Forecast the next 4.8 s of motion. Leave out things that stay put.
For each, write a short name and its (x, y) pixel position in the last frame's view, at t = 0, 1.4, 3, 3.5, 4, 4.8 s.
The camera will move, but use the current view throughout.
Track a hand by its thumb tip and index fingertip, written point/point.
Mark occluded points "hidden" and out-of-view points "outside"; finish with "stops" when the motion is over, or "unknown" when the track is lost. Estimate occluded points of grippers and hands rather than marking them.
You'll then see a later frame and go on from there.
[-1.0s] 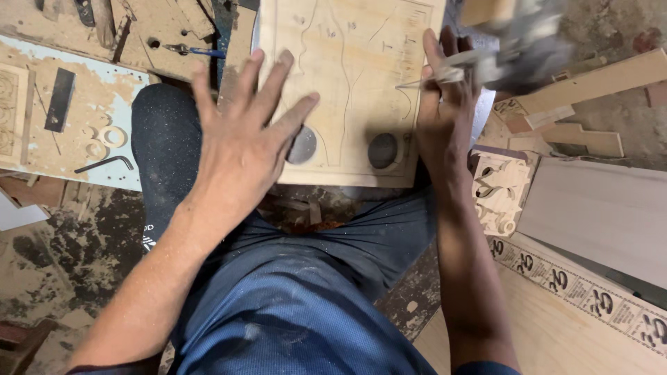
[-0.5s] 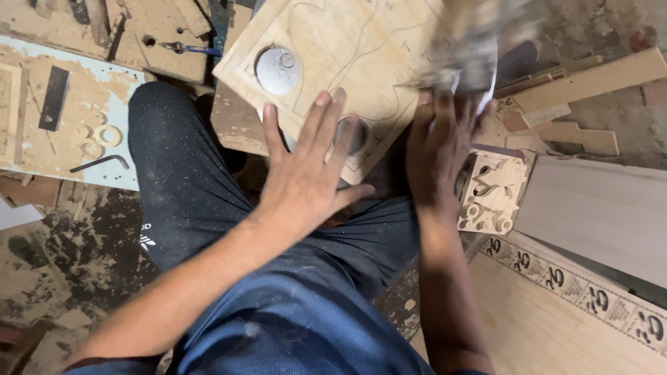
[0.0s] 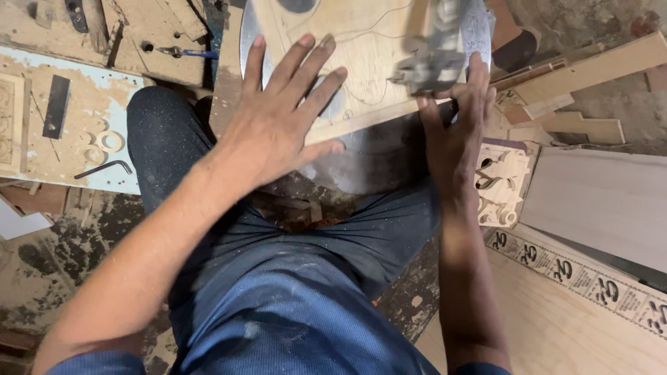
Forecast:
plywood panel with drawn pattern and round holes: (370, 44) (360, 33) (339, 16) (319, 33) (314, 48) (300, 58)
left hand: (339, 145)/(339, 68) (351, 132)/(347, 56) (288, 16)/outside unknown
right hand: (423, 100)/(456, 79) (433, 74)/(469, 41) (381, 91)/(414, 55) (381, 94)/(412, 43) (388, 108)/(399, 74) (401, 87)/(399, 84)

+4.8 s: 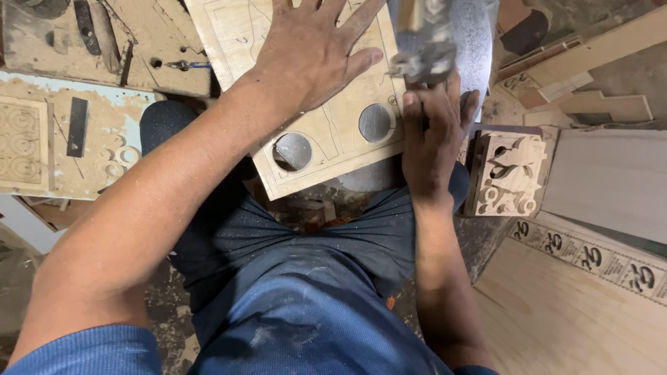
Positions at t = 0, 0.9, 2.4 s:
plywood panel with drawn pattern and round holes: (308, 75) (312, 89) (350, 54)
left hand: (377, 52)/outside (376, 51)/outside outside
right hand: (410, 96)/(409, 93) (421, 77)/(435, 64) (411, 178)/(369, 174)

